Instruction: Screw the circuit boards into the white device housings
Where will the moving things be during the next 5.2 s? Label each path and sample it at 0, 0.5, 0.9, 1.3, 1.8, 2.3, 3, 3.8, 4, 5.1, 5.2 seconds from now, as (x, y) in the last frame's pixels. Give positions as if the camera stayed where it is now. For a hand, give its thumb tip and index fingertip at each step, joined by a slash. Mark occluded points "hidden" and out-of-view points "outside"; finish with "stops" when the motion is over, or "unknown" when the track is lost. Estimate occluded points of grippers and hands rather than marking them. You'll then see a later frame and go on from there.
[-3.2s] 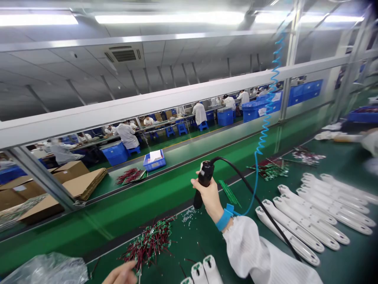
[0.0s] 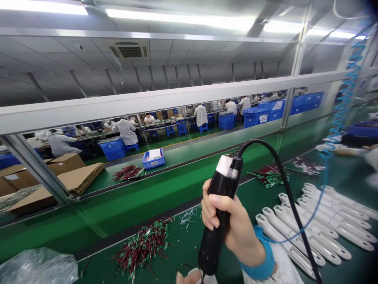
black electric screwdriver: (220, 213) (228, 192) (226, 192) (212, 201) (209, 203) (206, 206) (220, 202) (212, 211) (212, 212) (203, 201) (208, 196)
right hand: (209, 196)/(205, 189) (211, 195)/(211, 186) (212, 196)/(213, 187) (196, 206)/(198, 199) (193, 209)/(196, 203) (190, 212)/(193, 205) (211, 215)/(207, 207) (206, 222)/(203, 212) (203, 226)/(199, 216) (190, 211)/(192, 205) (194, 209)/(195, 202)

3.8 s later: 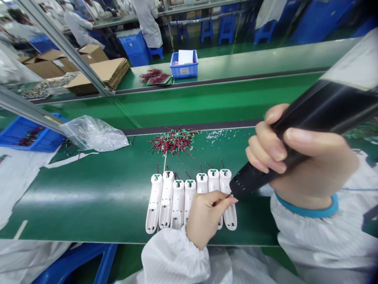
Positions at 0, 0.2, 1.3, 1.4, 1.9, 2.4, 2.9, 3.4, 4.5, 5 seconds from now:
black electric screwdriver: (307, 122) (303, 123) (255, 116) (274, 108) (303, 112) (283, 118) (243, 113) (236, 117) (243, 117) (251, 112)
left hand: (236, 199)/(233, 210) (233, 194)/(229, 198) (223, 195)/(227, 192) (224, 193)/(228, 191) (235, 196)/(232, 203) (227, 187)/(224, 189) (205, 186)/(217, 187) (206, 188)/(217, 188) (221, 194)/(233, 193) (220, 193)/(233, 193)
right hand: (276, 136)/(277, 121) (264, 140)/(265, 125) (229, 123)/(233, 118) (240, 121)/(243, 113) (271, 127)/(266, 118) (250, 135)/(250, 121) (216, 124)/(221, 120) (210, 128)/(216, 125) (218, 127)/(223, 122) (224, 125)/(228, 119)

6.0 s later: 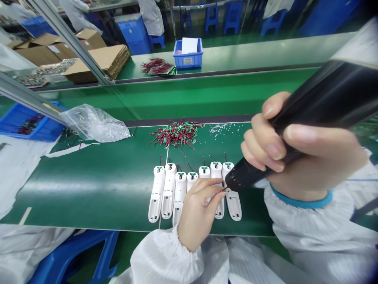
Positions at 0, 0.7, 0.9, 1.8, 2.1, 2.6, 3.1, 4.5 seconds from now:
black electric screwdriver: (307, 110) (279, 111) (265, 93) (235, 106) (282, 81) (256, 98) (312, 93) (324, 102)
white device housing: (157, 194) (157, 194) (157, 194) (157, 194) (157, 194) (162, 189) (177, 198) (181, 198)
white device housing: (169, 191) (169, 191) (169, 191) (169, 191) (169, 191) (174, 192) (192, 196) (192, 192)
white device housing: (180, 198) (180, 198) (180, 198) (180, 198) (180, 198) (184, 205) (205, 209) (205, 182)
white device housing: (192, 181) (192, 181) (192, 181) (192, 181) (192, 181) (197, 205) (219, 209) (222, 208)
white device housing: (204, 173) (204, 173) (204, 173) (204, 173) (204, 173) (210, 198) (231, 199) (231, 199)
white device housing: (217, 190) (217, 190) (217, 190) (217, 190) (217, 190) (222, 192) (242, 192) (245, 194)
white device housing: (233, 198) (233, 198) (233, 198) (233, 198) (233, 198) (235, 192) (256, 193) (258, 193)
left hand: (223, 192)/(230, 194) (228, 194)/(221, 176) (227, 197)/(223, 179) (224, 208)/(230, 194) (214, 206)/(222, 193) (170, 191)/(160, 177) (198, 184)/(196, 167) (215, 174)/(220, 171)
right hand: (287, 128)/(281, 117) (256, 106)/(261, 104) (223, 117)/(230, 110) (210, 118)/(213, 114) (250, 84)/(263, 79) (237, 92)/(248, 88) (315, 69)/(308, 66) (316, 76)/(319, 77)

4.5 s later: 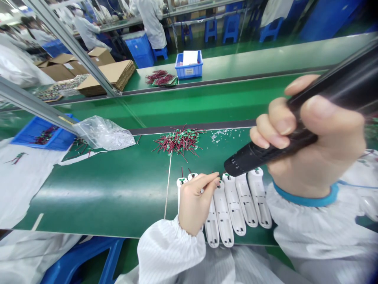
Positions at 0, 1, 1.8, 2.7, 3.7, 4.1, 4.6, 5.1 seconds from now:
black electric screwdriver: (307, 114) (246, 120) (316, 116) (293, 106) (289, 110) (300, 113) (306, 114) (298, 105)
left hand: (217, 180)/(223, 176) (238, 203)/(243, 205) (233, 197)/(233, 199) (230, 197)/(232, 198) (227, 192)/(229, 187) (226, 186)/(230, 191) (227, 186)/(230, 190) (235, 192)/(238, 197)
right hand: (295, 94)/(302, 92) (221, 128)/(227, 127) (277, 135)/(283, 120) (265, 118)/(267, 110) (270, 116)/(269, 108) (286, 113)/(282, 104) (298, 108)/(299, 102) (262, 117)/(269, 109)

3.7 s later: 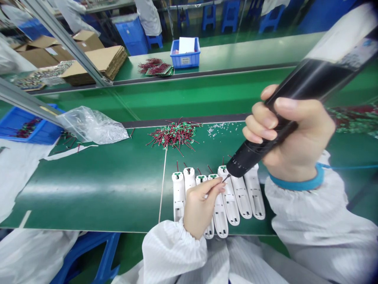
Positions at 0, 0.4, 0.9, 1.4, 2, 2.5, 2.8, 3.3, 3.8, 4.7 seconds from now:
black electric screwdriver: (292, 99) (303, 101) (311, 102) (302, 93) (253, 106) (248, 110) (247, 110) (309, 113) (297, 111) (241, 118)
left hand: (222, 186)/(225, 181) (222, 179)/(226, 184) (223, 180)/(226, 184) (231, 185)/(233, 191) (241, 194)/(242, 196) (240, 194)/(242, 196) (238, 190)/(242, 195) (229, 190)/(227, 196) (227, 195)/(227, 204) (219, 195)/(220, 190)
right hand: (272, 105)/(270, 97) (289, 101)/(285, 93) (304, 95)/(303, 90) (262, 107)/(269, 99) (224, 118)/(229, 115) (220, 121)/(224, 117) (219, 122)/(223, 115) (275, 133)/(281, 112) (261, 140)/(262, 122) (211, 135)/(215, 129)

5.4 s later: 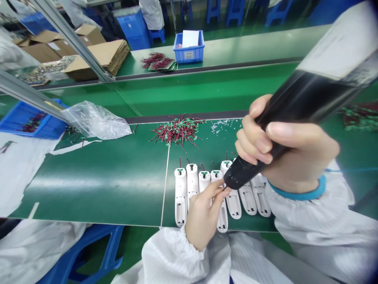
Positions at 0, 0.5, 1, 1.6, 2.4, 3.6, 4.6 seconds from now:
black electric screwdriver: (295, 106) (292, 110) (270, 118) (246, 107) (240, 113) (289, 79) (339, 75)
white device housing: (181, 196) (181, 196) (181, 196) (181, 196) (181, 196) (181, 196) (198, 198)
white device housing: (193, 188) (193, 188) (193, 188) (193, 188) (193, 188) (193, 188) (210, 195)
white device housing: (204, 181) (204, 181) (204, 181) (204, 181) (204, 181) (204, 181) (224, 203)
white device housing: (220, 205) (220, 205) (220, 205) (220, 205) (220, 205) (220, 205) (238, 202)
white device housing: (232, 196) (232, 196) (232, 196) (232, 196) (232, 196) (232, 196) (248, 190)
white device housing: (247, 197) (247, 197) (247, 197) (247, 197) (247, 197) (247, 197) (262, 188)
white device housing: (260, 195) (260, 195) (260, 195) (260, 195) (260, 195) (260, 195) (274, 182)
left hand: (226, 190)/(230, 182) (228, 194)/(231, 183) (218, 191)/(221, 177) (229, 210)/(237, 198) (228, 209)/(230, 197) (207, 201)/(211, 189) (195, 185)/(195, 171)
right hand: (266, 128)/(264, 115) (266, 138)/(265, 123) (238, 143)/(239, 125) (214, 127)/(219, 119) (211, 129)/(213, 121) (247, 94)/(257, 82) (307, 69)/(313, 60)

